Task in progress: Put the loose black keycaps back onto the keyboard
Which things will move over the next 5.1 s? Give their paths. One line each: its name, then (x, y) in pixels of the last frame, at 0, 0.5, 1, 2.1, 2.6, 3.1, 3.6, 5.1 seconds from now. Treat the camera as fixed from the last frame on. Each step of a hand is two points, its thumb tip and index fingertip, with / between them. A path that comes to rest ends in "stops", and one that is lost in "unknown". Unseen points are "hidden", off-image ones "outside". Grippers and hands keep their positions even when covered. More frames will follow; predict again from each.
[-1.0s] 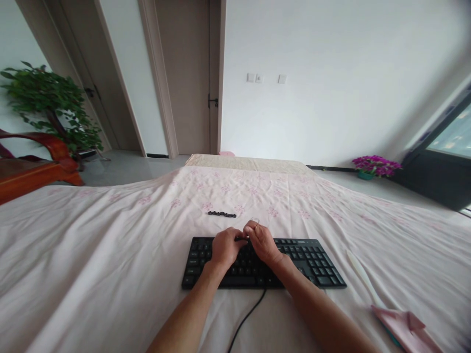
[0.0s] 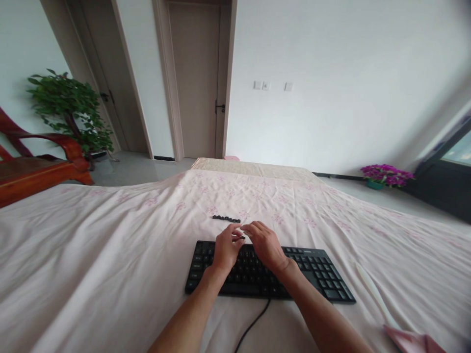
black keycap: (242, 237) (245, 224) stops
left hand: (241, 240)/(242, 227) (239, 241)/(243, 229) (240, 242)/(246, 242) (241, 243)/(247, 242) (248, 244)/(250, 246) (247, 243)/(249, 246) (247, 243)/(249, 245) (252, 250)/(255, 245)
right hand: (246, 235)/(238, 233) (248, 224)/(247, 224) (246, 221)/(245, 221) (250, 209)/(249, 218) (249, 215)/(248, 216) (244, 222)/(244, 221) (245, 222)/(242, 221) (250, 238)/(250, 244)

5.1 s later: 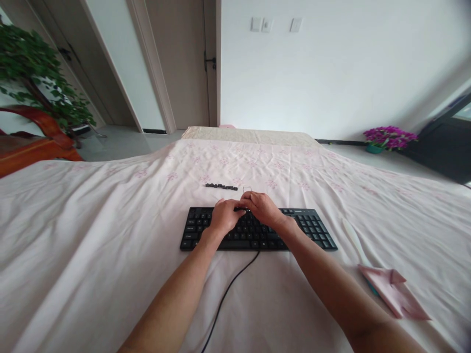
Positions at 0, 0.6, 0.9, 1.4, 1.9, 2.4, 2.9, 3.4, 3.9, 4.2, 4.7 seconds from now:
wire keycap puller: (247, 197) (253, 206) (250, 207) (244, 198) (243, 183) (242, 182) (271, 187) (273, 194) (263, 199) (266, 203) (264, 206)
black keycap: hidden hidden hidden (237, 200) (241, 187) stops
left hand: (244, 211)/(247, 207) (251, 207)/(249, 210) (248, 206)/(249, 205) (240, 202)/(235, 186) (237, 204)/(243, 199) (238, 204)/(244, 202) (242, 206)/(246, 205) (250, 208)/(256, 207) (252, 209)/(255, 208) (253, 210)/(257, 209) (259, 208)/(259, 209)
right hand: (241, 200)/(242, 206) (251, 201)/(248, 207) (251, 203)/(247, 207) (241, 198)/(239, 199) (244, 186)/(244, 187) (242, 188)/(242, 187) (265, 172)/(262, 186) (267, 195)/(265, 197) (256, 202)/(254, 208) (258, 203)/(255, 208) (261, 203)/(258, 208)

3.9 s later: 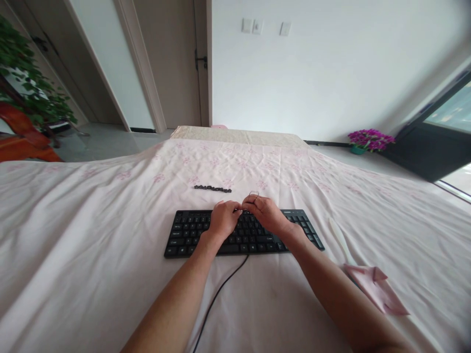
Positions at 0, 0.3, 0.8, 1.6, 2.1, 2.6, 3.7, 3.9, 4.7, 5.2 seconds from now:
wire keycap puller: (252, 201) (255, 205) (253, 208) (248, 200) hidden hidden (258, 198) (258, 197) (262, 208) (254, 198)
black keycap: hidden hidden hidden (239, 202) (238, 190) stops
left hand: (241, 211)/(245, 210) (242, 212)/(247, 211) (248, 210)/(248, 211) (239, 205)/(238, 197) (238, 208)/(241, 204) (239, 208)/(241, 206) (243, 211)/(247, 207) (243, 211)/(247, 208) (255, 211)/(254, 212) (245, 206)/(244, 198)
right hand: (245, 204)/(243, 210) (247, 205)/(245, 210) (250, 205)/(247, 210) (242, 200)/(240, 201) (241, 189)/(240, 190) (238, 190)/(236, 189) (253, 196)/(246, 202) (253, 197)/(245, 207) (263, 202)/(255, 212) (253, 198)/(245, 195)

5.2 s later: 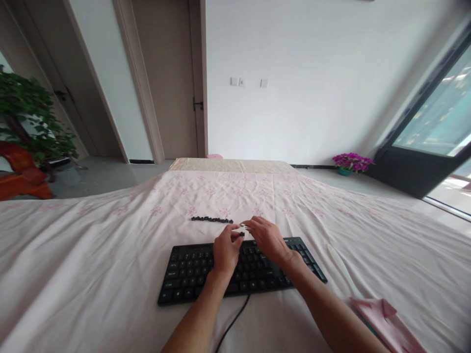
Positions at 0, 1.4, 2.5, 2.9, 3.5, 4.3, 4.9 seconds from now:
wire keycap puller: (249, 228) (255, 219) (255, 241) (256, 241) (259, 238) (252, 228) hidden
black keycap: (241, 234) (235, 222) stops
black keycap: hidden hidden hidden hidden hidden (244, 231) (237, 222)
left hand: (241, 236)/(240, 228) (233, 234)/(238, 228) (250, 243)/(251, 247) (253, 242)/(251, 244) (256, 239)/(254, 242) (246, 233)/(240, 223) (239, 243)/(247, 243)
right hand: (248, 228)/(241, 225) (250, 207)/(245, 217) (256, 234)/(251, 247) (256, 232)/(252, 244) (262, 233)/(254, 242) (248, 229)/(243, 228) (242, 221)/(241, 221)

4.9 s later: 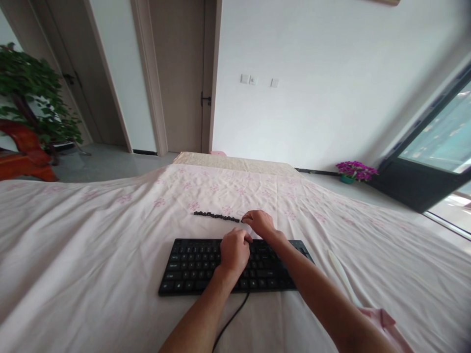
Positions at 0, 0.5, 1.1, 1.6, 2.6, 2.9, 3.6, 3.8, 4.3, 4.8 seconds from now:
wire keycap puller: hidden hidden (268, 233) (262, 240) (275, 242) (267, 239) hidden hidden hidden hidden
black keycap: hidden hidden hidden hidden hidden (258, 240) (254, 222) (247, 222) stops
left hand: (242, 242)/(250, 243) (243, 242)/(250, 243) (245, 241)/(252, 243) (246, 242)/(252, 243) (267, 242)/(264, 244) (260, 241)/(262, 234) (249, 233)/(246, 215) (233, 229)/(234, 214) (206, 261)/(214, 253) outside/(223, 337)
right hand: (245, 220)/(245, 220) (246, 213)/(247, 218) (266, 227)/(259, 230) (259, 240)/(256, 246) (274, 234)/(269, 245) (271, 237)/(262, 237) (256, 223)/(255, 221) (251, 222)/(249, 220) (256, 221)/(254, 218) (293, 237)/(295, 244)

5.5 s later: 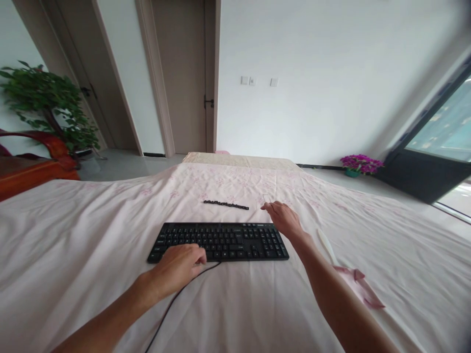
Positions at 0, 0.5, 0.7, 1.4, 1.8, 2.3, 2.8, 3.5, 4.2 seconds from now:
wire keycap puller: hidden (250, 214) (247, 216) (249, 215) (249, 218) (246, 213) (263, 207) (260, 208) (256, 210)
black keycap: hidden hidden hidden hidden hidden (240, 216) (256, 207) (259, 206) hidden
left hand: (197, 264)/(204, 266) (239, 224)/(243, 220) (239, 225)/(243, 222) (242, 224)/(243, 225) (247, 223)/(247, 222) (239, 218)/(237, 205) (240, 218)/(241, 208) (240, 218)/(243, 212) (241, 219)/(245, 216)
right hand: (267, 205)/(263, 210) (250, 209)/(247, 214) (247, 212)/(244, 218) (246, 214)/(244, 222) (252, 215)/(246, 220) (247, 213)/(241, 212) (257, 207)/(256, 207) (263, 205)/(261, 205) (255, 204)/(249, 207)

